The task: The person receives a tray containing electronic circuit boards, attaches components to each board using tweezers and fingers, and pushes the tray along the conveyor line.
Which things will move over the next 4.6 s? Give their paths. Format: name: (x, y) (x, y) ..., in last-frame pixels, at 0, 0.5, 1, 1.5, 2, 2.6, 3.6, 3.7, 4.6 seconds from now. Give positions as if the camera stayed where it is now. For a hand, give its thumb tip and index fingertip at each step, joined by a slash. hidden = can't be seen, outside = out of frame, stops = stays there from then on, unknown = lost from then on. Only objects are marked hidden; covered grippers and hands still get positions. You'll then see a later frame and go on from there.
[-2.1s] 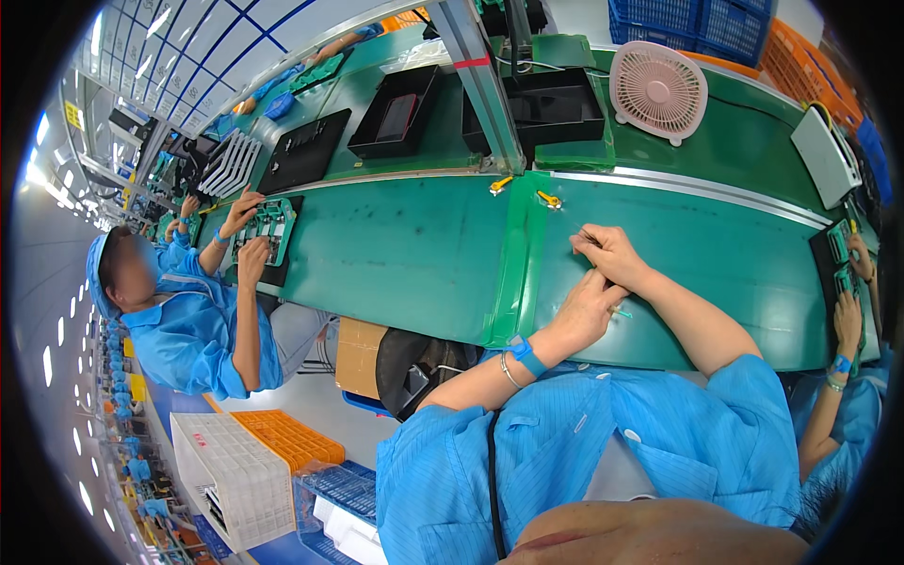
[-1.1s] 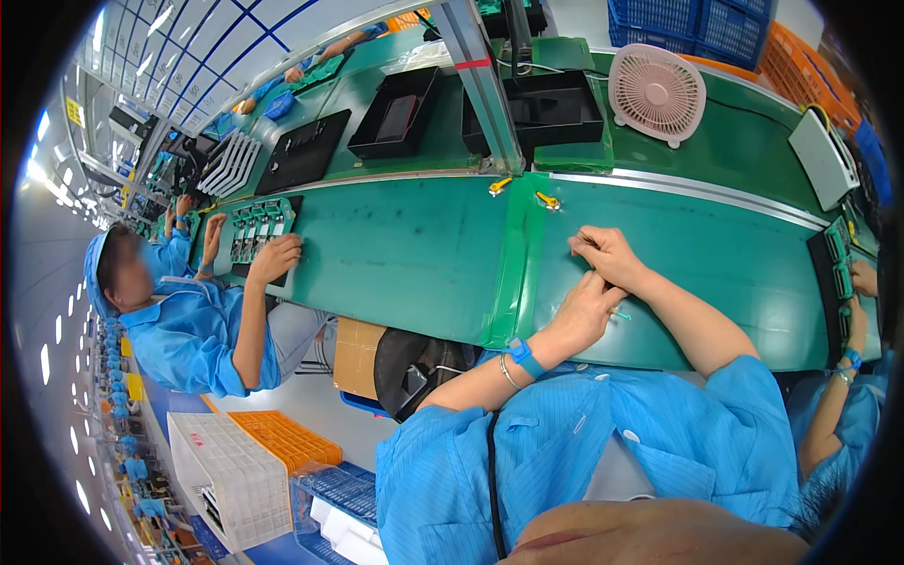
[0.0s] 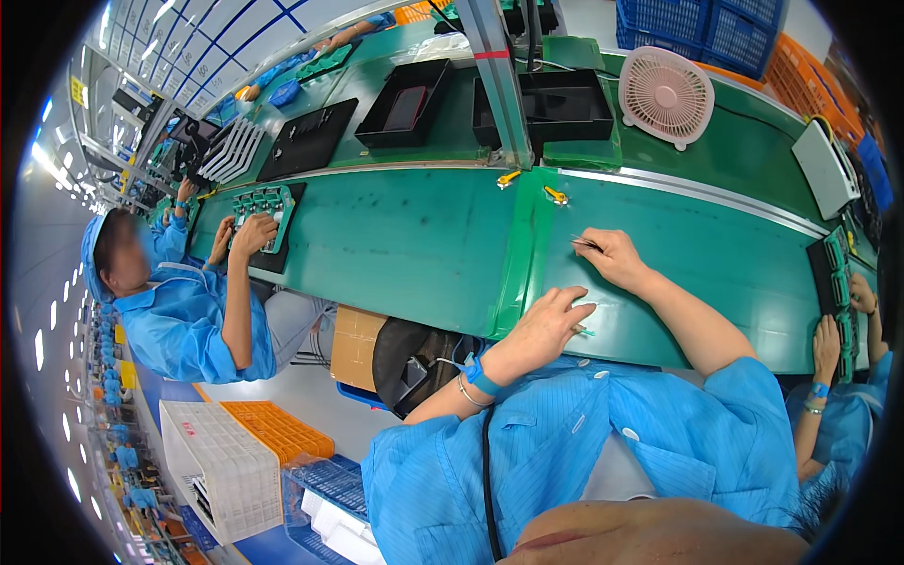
black tray of circuit boards in green housings: (263, 223) (263, 223) (263, 223) (263, 223) (263, 223) (263, 223) (485, 288) (523, 295) (637, 273)
black metal tweezers: hidden (583, 244) (587, 246) (590, 249) (589, 250) (567, 253) (557, 223) (595, 236) (694, 189)
small green stick tool: (582, 332) (582, 333) (551, 319) (537, 316) (534, 313) hidden (388, 335) (411, 337) (577, 167)
left hand: (577, 330)/(593, 307) (576, 331)/(593, 307) (548, 323)/(562, 302) (531, 316)/(545, 297) (531, 311)/(543, 293) (370, 282)/(373, 263) (415, 325)/(403, 315) (447, 329)/(434, 316) (575, 174)/(573, 160)

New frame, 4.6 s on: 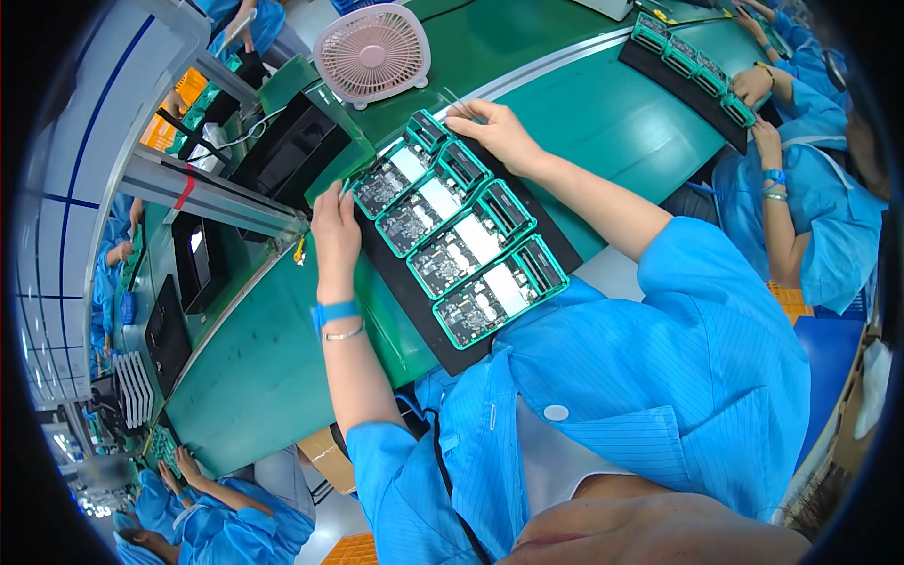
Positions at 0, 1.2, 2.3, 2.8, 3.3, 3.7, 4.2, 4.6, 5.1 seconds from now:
black metal tweezers: (460, 110) (381, 149) (381, 159) (377, 162) (376, 162) (400, 168) (404, 195) stops
left hand: (348, 195)/(340, 183) (359, 187)/(362, 172) (360, 190)/(364, 184) (361, 189)/(365, 183) (363, 188)/(364, 186) (369, 213)/(372, 208) (381, 222)/(386, 215) stops
right hand: (451, 121)/(450, 119) (388, 144)/(395, 134) (392, 161)/(394, 148) (390, 163)/(393, 150) (391, 164)/(392, 151) (407, 178)/(410, 162) (418, 192)/(426, 175) (417, 196)/(420, 179) (419, 196)/(418, 179)

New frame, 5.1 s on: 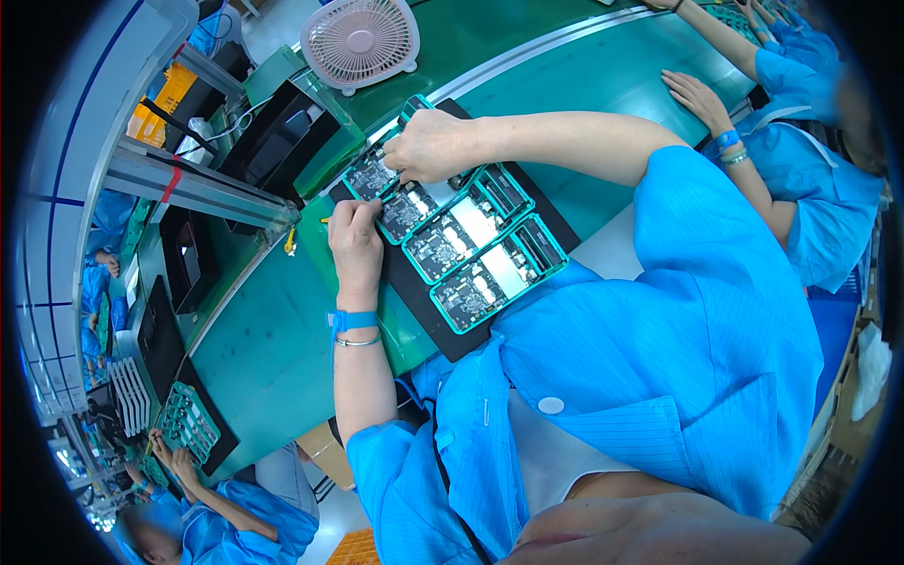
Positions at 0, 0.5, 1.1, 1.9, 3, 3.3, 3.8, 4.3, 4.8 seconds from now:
black metal tweezers: (391, 185) (391, 185) (390, 186) (424, 220) (427, 222) (424, 223) (421, 225) (425, 224) (438, 226)
left hand: (372, 214)/(378, 204) (372, 213)/(378, 205) (370, 215)/(379, 207) (397, 251)/(403, 240) (400, 257)/(413, 242) (403, 259)/(412, 242) (401, 260)/(412, 243) (404, 257)/(414, 244) (409, 276)/(422, 261)
right hand: (409, 181)/(407, 164) (407, 181)/(408, 165) (409, 182)/(412, 166) (440, 213)/(444, 195) (446, 221)/(444, 201) (445, 219)/(445, 203) (445, 216)/(445, 205) (444, 221)/(443, 205) (455, 230)/(457, 213)

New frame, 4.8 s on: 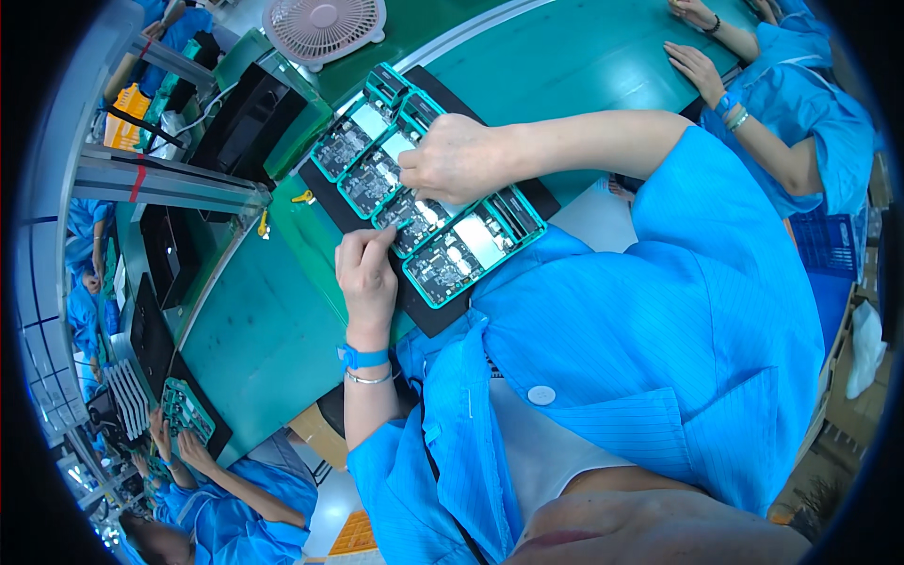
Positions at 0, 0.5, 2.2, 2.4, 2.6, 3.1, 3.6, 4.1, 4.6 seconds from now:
black metal tweezers: (410, 195) (431, 238) (427, 244) (437, 200) (460, 124) (474, 138) (492, 136) (496, 120) (480, 108)
small green stick tool: (394, 226) hidden hidden hidden (372, 244) (380, 233) (403, 228) (404, 225) (381, 295)
left hand: (383, 248)/(395, 232) (405, 276)/(413, 259) (409, 277)/(419, 265) (391, 265)/(392, 255) (381, 238)/(368, 228) (397, 232)/(384, 217) (395, 213)/(394, 204) (394, 214)/(397, 202) (380, 283)/(363, 263)
right hand: (427, 198)/(428, 180) (450, 229)/(460, 212) (456, 228)/(458, 219) (443, 203)/(458, 186) (453, 145)/(471, 127) (457, 153)/(463, 134) (474, 151)/(475, 132) (479, 130)/(488, 114) (466, 127)/(471, 114)

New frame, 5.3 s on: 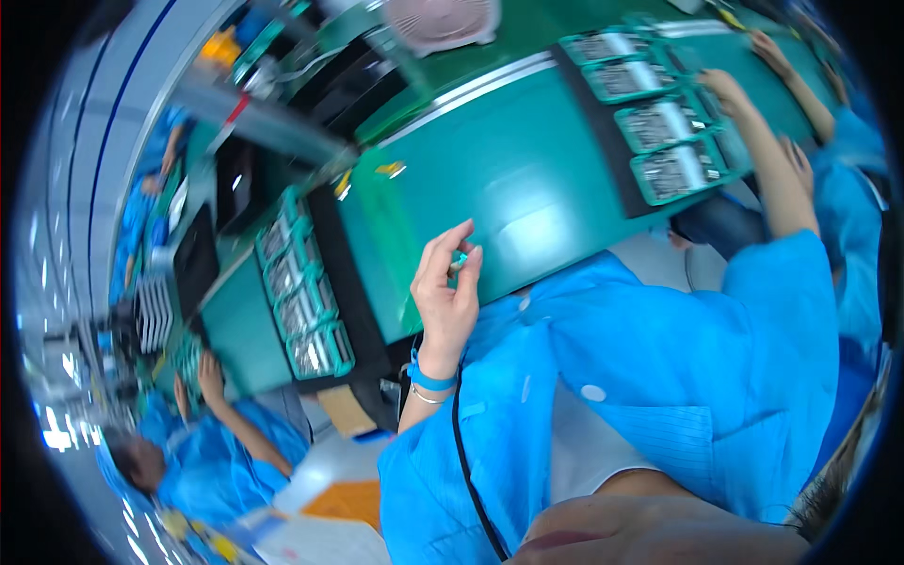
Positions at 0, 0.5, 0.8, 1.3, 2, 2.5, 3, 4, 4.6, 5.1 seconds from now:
black tray of circuit boards in green housings: (653, 120) (720, 57) stops
black tray of circuit boards in green housings: (316, 290) (324, 294) (344, 289) (397, 284) (498, 189) (502, 195) stops
black metal tweezers: (701, 81) (599, 19) (399, 197) (424, 180) (552, 85) (498, 84) (443, 78) (420, 110) stops
small green stick tool: (458, 263) (280, 348) (298, 356) (340, 375) (393, 197) (403, 130) hidden hidden hidden hidden
left hand: (471, 251)/(464, 227) (279, 344)/(273, 346) (302, 347)/(299, 345) (359, 349)/(343, 335) (402, 195)/(388, 188) (412, 131)/(403, 120) (399, 134)/(401, 119) (401, 136)/(404, 132) stops
right hand: (687, 78)/(686, 80) (599, 14)/(606, 27) (393, 214)/(409, 224) (411, 212)/(424, 206) (532, 94)/(541, 89) (482, 96)/(486, 73) (453, 75)/(458, 71) (432, 112)/(436, 100) stops

